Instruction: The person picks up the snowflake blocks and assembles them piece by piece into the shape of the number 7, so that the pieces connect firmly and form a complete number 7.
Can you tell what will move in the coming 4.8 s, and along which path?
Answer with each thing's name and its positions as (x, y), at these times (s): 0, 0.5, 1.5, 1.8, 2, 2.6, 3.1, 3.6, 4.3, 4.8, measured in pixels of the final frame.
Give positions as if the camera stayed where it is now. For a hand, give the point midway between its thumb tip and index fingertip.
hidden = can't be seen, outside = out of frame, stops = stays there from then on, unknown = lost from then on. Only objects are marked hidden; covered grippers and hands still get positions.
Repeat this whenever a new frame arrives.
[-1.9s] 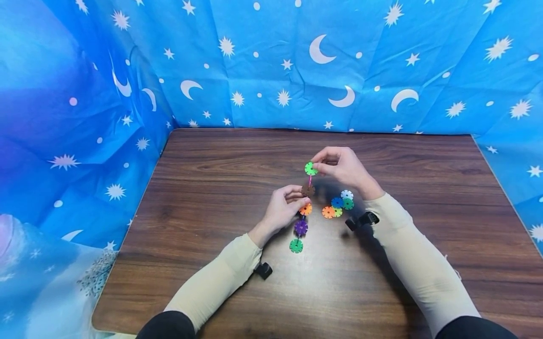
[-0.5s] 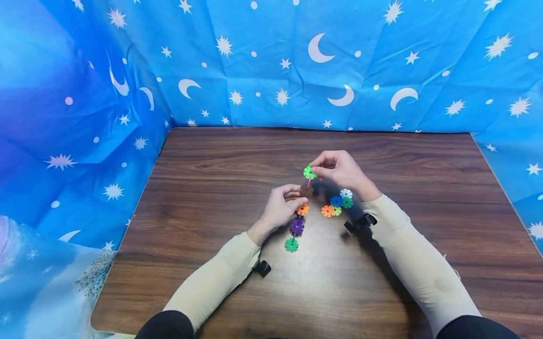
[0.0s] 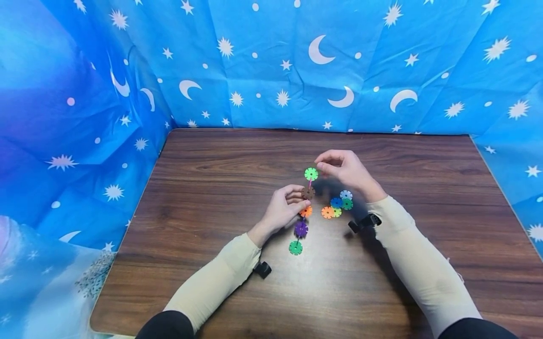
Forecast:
multicolored snowflake block chain: (305, 211) (307, 213) (300, 213) (298, 215) (297, 214) (297, 215) (298, 217) stops
light blue snowflake block: (336, 202) (336, 202) (336, 202) (336, 202) (336, 202) (336, 199) (327, 187) (313, 171) (308, 171) (308, 175)
left hand: (312, 196) (312, 197) (303, 186) (303, 186) (301, 186) (302, 185) (303, 187) (304, 188) stops
right hand: (321, 165) (333, 167) (340, 182) (340, 191) (338, 194) (338, 198) (331, 183) (316, 167) (310, 166) (309, 170)

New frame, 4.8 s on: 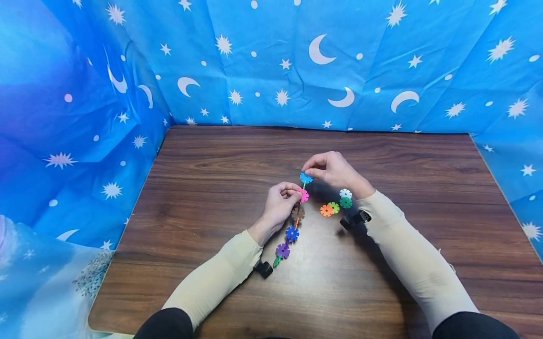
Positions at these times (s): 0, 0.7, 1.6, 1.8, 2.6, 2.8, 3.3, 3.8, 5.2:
white snowflake block: (345, 194) (345, 194) (345, 194) (345, 194) (345, 194) (346, 192) (347, 191) (343, 191) (312, 176)
left hand: (305, 192) (307, 187) (306, 189) (306, 189) (302, 181) stops
right hand: (308, 172) (309, 168) (325, 168) (331, 171) (347, 190) (348, 191) (350, 191) (346, 191) (318, 177)

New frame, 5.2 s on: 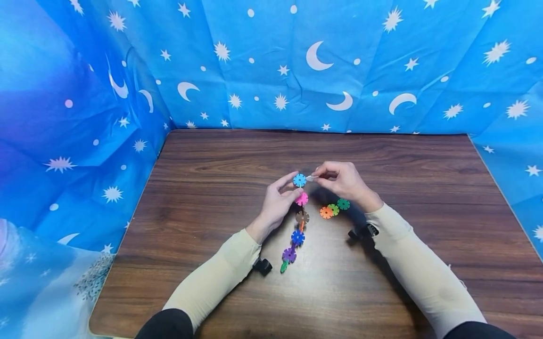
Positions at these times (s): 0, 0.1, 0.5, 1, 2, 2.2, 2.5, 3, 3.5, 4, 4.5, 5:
multicolored snowflake block chain: (301, 226) (301, 226) (301, 227) (301, 229) (297, 232) stops
white snowflake block: (311, 178) (310, 178) (309, 180) (309, 182) stops
orange snowflake block: (326, 212) (326, 212) (326, 212) (326, 212) (326, 212) (326, 212) (326, 212) (324, 213) (326, 210) (322, 198) (320, 191) (319, 185)
right hand: (317, 178) (317, 179) (315, 182) (315, 184) (319, 190) (322, 196) (323, 205) (323, 216) (326, 213) (326, 197) (324, 190) (325, 183)

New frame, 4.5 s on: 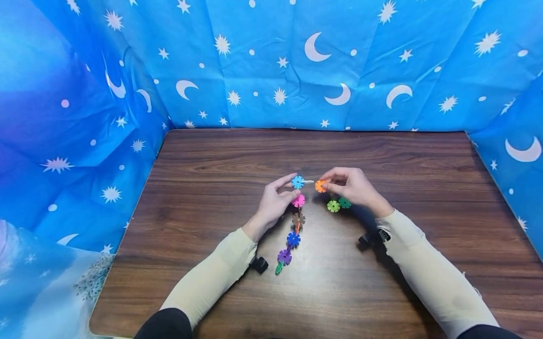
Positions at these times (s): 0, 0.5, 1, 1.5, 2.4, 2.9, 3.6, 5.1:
right hand: (326, 183) (326, 176) (325, 176) (323, 176) (323, 178) (325, 179) (332, 191) (336, 200)

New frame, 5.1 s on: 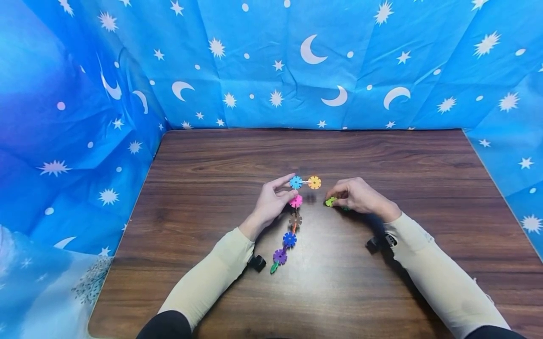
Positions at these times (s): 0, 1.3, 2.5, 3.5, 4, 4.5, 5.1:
lime green snowflake block: (331, 201) (326, 182) stops
right hand: (332, 202) (333, 183) (331, 181) (332, 181) (336, 186) (344, 197) (347, 202)

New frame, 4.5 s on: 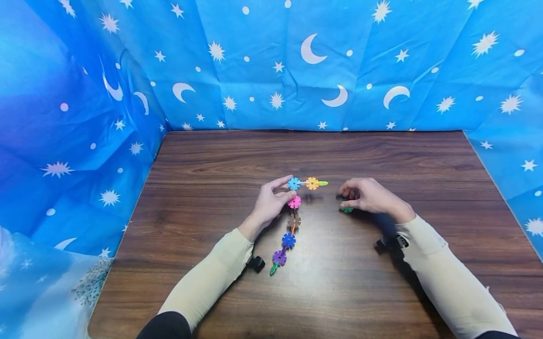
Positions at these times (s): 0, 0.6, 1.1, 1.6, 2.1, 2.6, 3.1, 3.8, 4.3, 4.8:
dark green snowflake block: (346, 208) (345, 203) (348, 202) (344, 200) (338, 190) (337, 184) (334, 184) (329, 185) stops
right hand: (343, 201) (346, 205) (349, 205) (347, 197) (342, 187) (341, 181) (340, 180) (335, 181) stops

